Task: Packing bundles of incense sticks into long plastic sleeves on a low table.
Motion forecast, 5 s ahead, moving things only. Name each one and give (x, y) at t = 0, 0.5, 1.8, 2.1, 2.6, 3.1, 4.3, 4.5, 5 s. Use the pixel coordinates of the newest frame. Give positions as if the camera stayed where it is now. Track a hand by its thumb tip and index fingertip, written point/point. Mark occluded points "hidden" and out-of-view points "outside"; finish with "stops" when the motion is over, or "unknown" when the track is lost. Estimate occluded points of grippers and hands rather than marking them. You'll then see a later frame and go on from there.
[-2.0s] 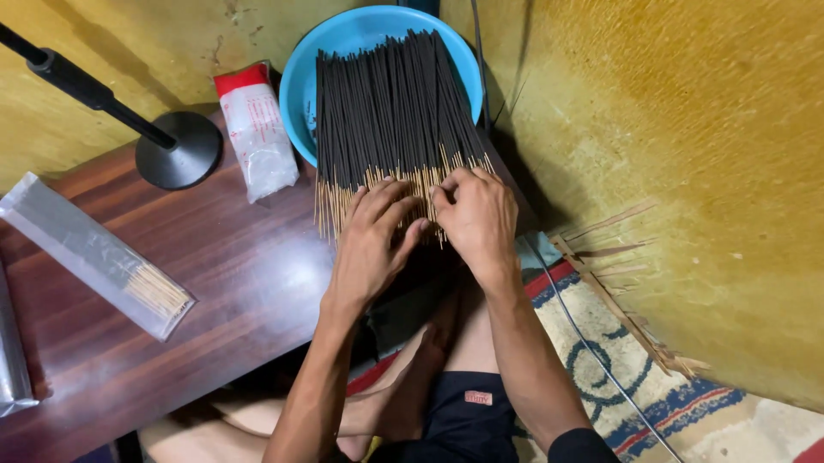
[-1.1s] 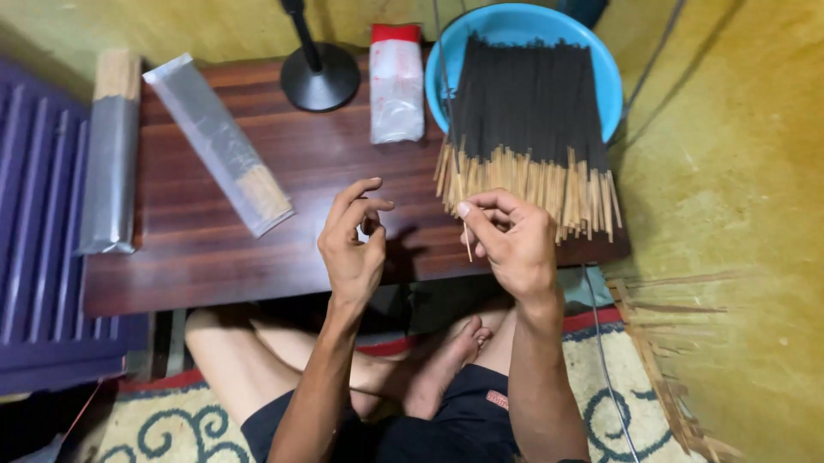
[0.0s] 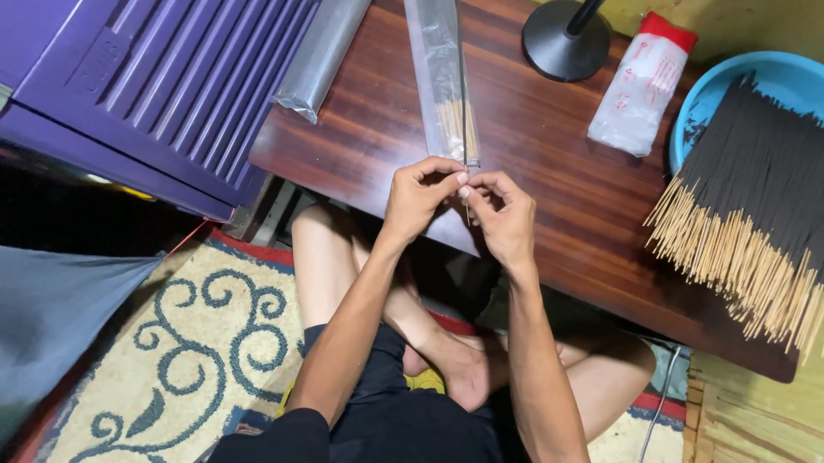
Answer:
single black incense stick: (462, 93) (473, 103) (460, 93) (462, 92) (464, 88) (470, 89) (505, 95) (514, 98) (496, 87)
left hand: (465, 179)/(464, 170) (469, 178)/(471, 170) (463, 172)/(470, 158) (466, 174)/(470, 158) (469, 179)/(472, 161) (473, 178)/(465, 167) (469, 177)/(469, 174) (445, 169)/(447, 164) (451, 167)/(447, 150)

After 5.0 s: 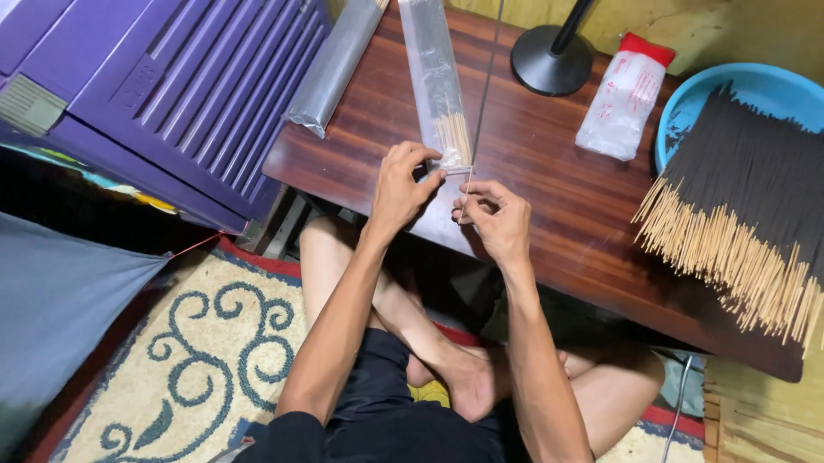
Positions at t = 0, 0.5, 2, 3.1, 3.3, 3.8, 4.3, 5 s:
single black incense stick: (484, 100) (487, 111) (482, 123) (480, 123) (479, 122) (479, 116) stops
left hand: (445, 175)/(441, 159) (447, 178)/(441, 161) (451, 172)/(446, 178) (445, 158)/(451, 161) (446, 158)/(446, 158) (447, 158)/(446, 168) (452, 157)/(458, 143) (453, 154)/(446, 152)

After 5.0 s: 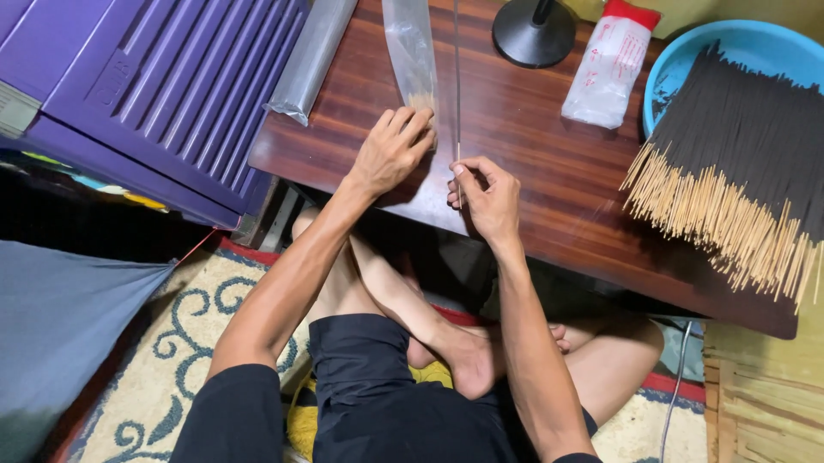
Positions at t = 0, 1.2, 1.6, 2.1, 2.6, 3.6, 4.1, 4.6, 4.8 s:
clear plastic sleeve partly filled with incense: (411, 46) (405, 60) (408, 66) (409, 68) (406, 69) (405, 68) (400, 56) stops
single black incense stick: (457, 87) (462, 100) (474, 124) (442, 183) (425, 252) (412, 133) (401, 120) hidden hidden
left hand: (435, 131)/(429, 130) (414, 133)/(411, 127) (421, 138)/(418, 132) (412, 137)/(412, 128) (410, 136)/(410, 130) (413, 143)/(412, 137) (408, 137)/(407, 131) stops
right hand: (459, 168)/(453, 169) (454, 176)/(452, 170) (457, 183)/(452, 176) (440, 263)/(433, 253) (442, 323)/(429, 320) (421, 175)/(423, 170) (414, 202)/(408, 171) (410, 173)/(408, 155) (414, 171)/(407, 157)

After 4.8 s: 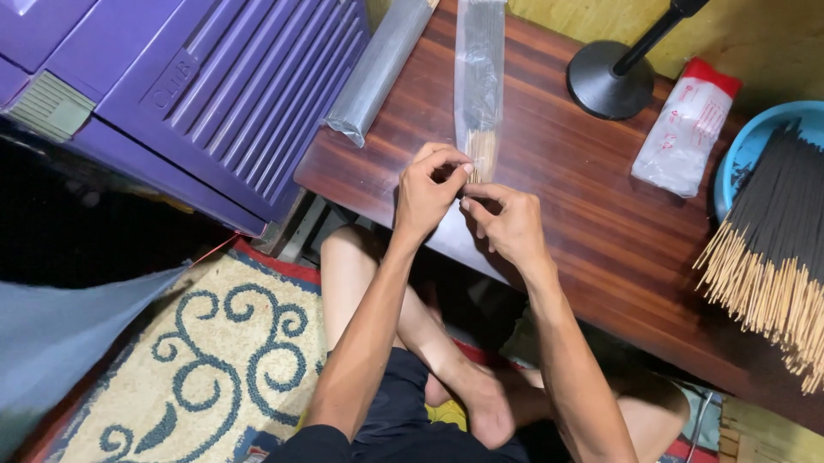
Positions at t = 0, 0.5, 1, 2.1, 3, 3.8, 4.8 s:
left hand: (470, 170)/(472, 165) (464, 167)/(467, 161) (465, 170)/(468, 164) (471, 176)/(472, 172) (472, 179)/(473, 177) (472, 178)/(473, 175) (480, 195)/(480, 166)
right hand: (470, 207)/(465, 191) (465, 193)/(461, 185) (470, 189)/(471, 181) (475, 193)/(493, 153) (471, 193)/(490, 156) (481, 194)/(490, 158) (496, 192)/(499, 163)

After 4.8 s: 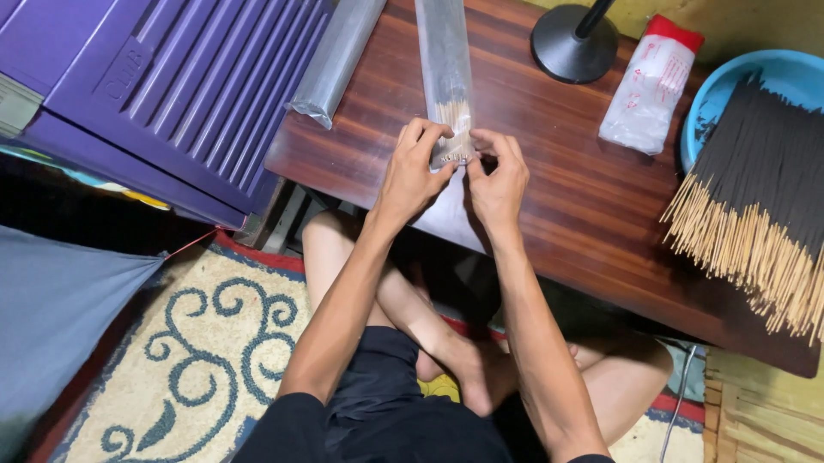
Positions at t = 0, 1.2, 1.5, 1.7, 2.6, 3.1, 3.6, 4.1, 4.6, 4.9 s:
clear plastic sleeve partly filled with incense: (445, 64) (443, 62) (444, 61) (442, 54) (442, 56) (439, 63) (445, 85) stops
left hand: (454, 166)/(451, 136) (452, 154)/(448, 152) (453, 155)/(443, 141) (450, 153)/(441, 142) (454, 155)/(443, 151) (454, 171)/(438, 167) (541, 217)/(541, 214) (804, 286)/(795, 275) (771, 264)/(744, 264) (782, 258)/(769, 267)
right hand: (471, 163)/(470, 132) (470, 154)/(476, 130) (473, 155)/(480, 131) (474, 155)/(480, 133) (466, 147)/(479, 152) (462, 169)/(479, 157) (608, 248)/(606, 250) outside (803, 293)/(789, 297) (821, 298)/(805, 300)

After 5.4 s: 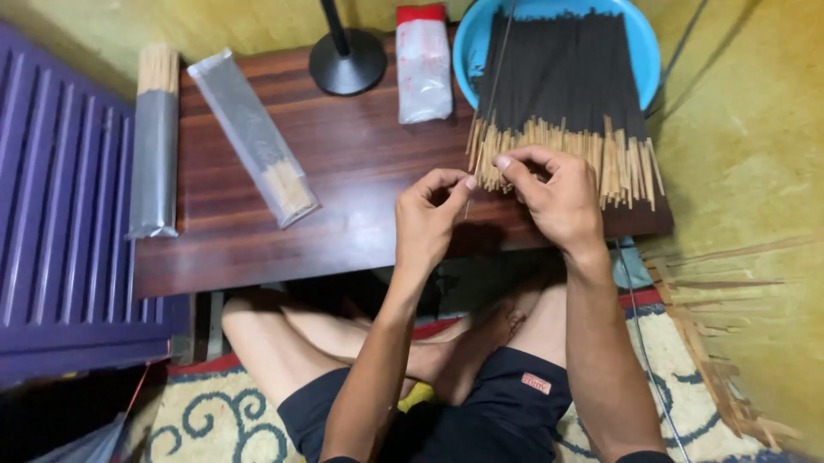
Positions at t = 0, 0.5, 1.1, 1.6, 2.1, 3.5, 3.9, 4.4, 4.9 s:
single black incense stick: (492, 100) (285, 181) (276, 181) (317, 249) (343, 296) (252, 200) (248, 204) hidden hidden
left hand: (461, 190)/(464, 189) (336, 265)/(336, 262) (278, 259)/(279, 256) (270, 215)/(265, 211) (267, 214)/(260, 211) (258, 213)/(255, 209) stops
right hand: (490, 169)/(487, 167) (329, 241)/(332, 234) (313, 245)/(316, 241) (349, 301)/(350, 301) (381, 333)/(377, 334) (279, 235)/(282, 220) (300, 262)/(283, 244) (282, 233)/(277, 225) (275, 220)/(275, 216)

